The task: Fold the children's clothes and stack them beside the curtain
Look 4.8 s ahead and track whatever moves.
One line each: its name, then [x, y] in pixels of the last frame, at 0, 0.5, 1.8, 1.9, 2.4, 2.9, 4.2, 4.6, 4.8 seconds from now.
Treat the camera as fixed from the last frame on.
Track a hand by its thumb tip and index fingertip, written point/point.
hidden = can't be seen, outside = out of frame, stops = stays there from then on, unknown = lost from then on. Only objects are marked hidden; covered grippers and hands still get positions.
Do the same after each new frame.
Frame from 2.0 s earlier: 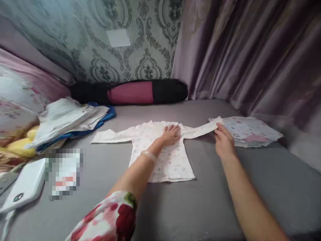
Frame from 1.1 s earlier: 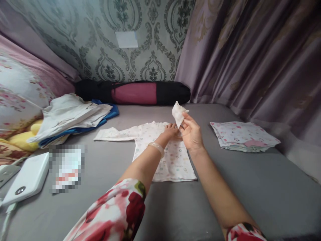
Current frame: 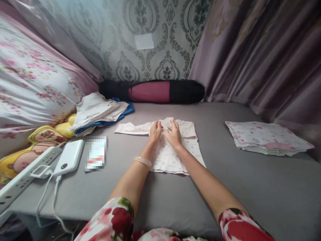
left hand: [159, 122]/[163, 125] [163, 128]/[162, 122] [163, 129]/[162, 122] [163, 128]/[161, 121] [168, 130]/[166, 125] [168, 130]/[163, 125] [159, 143]/[160, 138] [149, 138]/[153, 134] [143, 135]/[145, 132]
right hand: [168, 130]/[169, 120] [169, 136]/[163, 137] [196, 127]/[196, 125] [192, 127]/[191, 123] [174, 130]/[179, 124] [184, 129]/[191, 124] [159, 134]/[159, 127] [153, 131]/[156, 124] [151, 129]/[153, 123]

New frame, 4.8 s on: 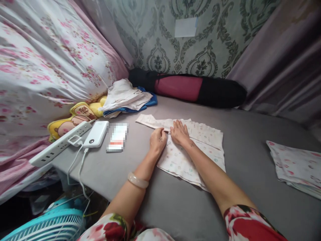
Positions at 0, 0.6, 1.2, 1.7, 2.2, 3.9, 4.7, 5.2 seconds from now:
left hand: [162, 131]/[165, 129] [146, 122]/[140, 125] [143, 120]/[142, 120] [149, 105]/[147, 106] unknown
right hand: [172, 127]/[174, 121] [170, 127]/[173, 121] [174, 128]/[174, 122] [166, 126]/[173, 121] [184, 120]/[179, 118] [213, 135]/[214, 129] [192, 135]/[192, 128] [203, 135]/[208, 131]

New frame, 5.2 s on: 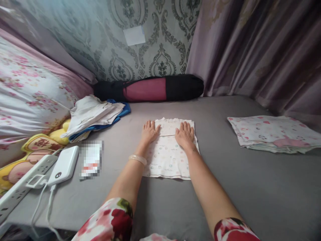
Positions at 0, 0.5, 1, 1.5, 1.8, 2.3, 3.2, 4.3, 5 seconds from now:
left hand: [159, 126]/[154, 122] [163, 129]/[158, 122] [164, 129]/[159, 122] [168, 128]/[164, 121] [168, 127]/[165, 121] [178, 129]/[180, 123] [155, 137]/[152, 129] [148, 137]/[147, 140] [151, 167]/[155, 160]
right hand: [178, 129]/[182, 123] [173, 129]/[175, 123] [173, 130]/[175, 124] [172, 130]/[175, 124] [172, 130]/[175, 123] [184, 124]/[183, 121] [176, 129]/[180, 123] [196, 141]/[197, 143] [196, 173]/[196, 176]

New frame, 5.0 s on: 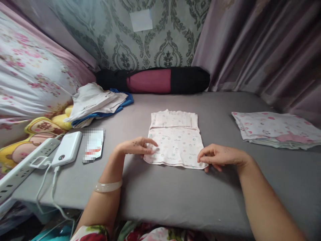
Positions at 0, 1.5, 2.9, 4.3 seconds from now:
left hand: [154, 154]/[159, 149] [144, 144]/[147, 144] [153, 125]/[152, 124] [157, 129]/[156, 122]
right hand: [199, 161]/[199, 165] [212, 150]/[203, 150] [199, 129]/[199, 126] [191, 134]/[193, 125]

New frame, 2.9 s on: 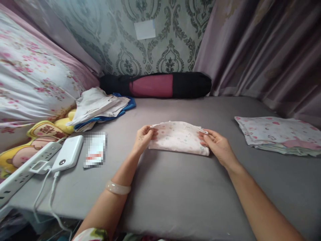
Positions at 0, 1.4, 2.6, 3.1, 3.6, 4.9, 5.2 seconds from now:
left hand: [155, 129]/[155, 129] [159, 133]/[158, 126] [175, 135]/[176, 129] [173, 134]/[169, 127] [171, 132]/[165, 125] [162, 132]/[157, 125] [162, 130]/[157, 125]
right hand: [202, 134]/[202, 131] [194, 139]/[196, 130] [177, 137]/[176, 128] [183, 136]/[183, 127] [185, 134]/[188, 126] [196, 133]/[202, 128] [195, 132]/[201, 125]

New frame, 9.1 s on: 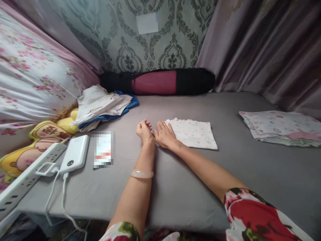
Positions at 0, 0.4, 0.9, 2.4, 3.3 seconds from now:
left hand: [144, 122]/[146, 121] [166, 125]/[169, 119] [175, 131]/[176, 127] [177, 129]/[173, 123] [168, 124]/[169, 122]
right hand: [154, 130]/[157, 123] [175, 129]/[174, 121] [178, 131]/[177, 124] [193, 126]/[197, 122] [197, 125]/[198, 124]

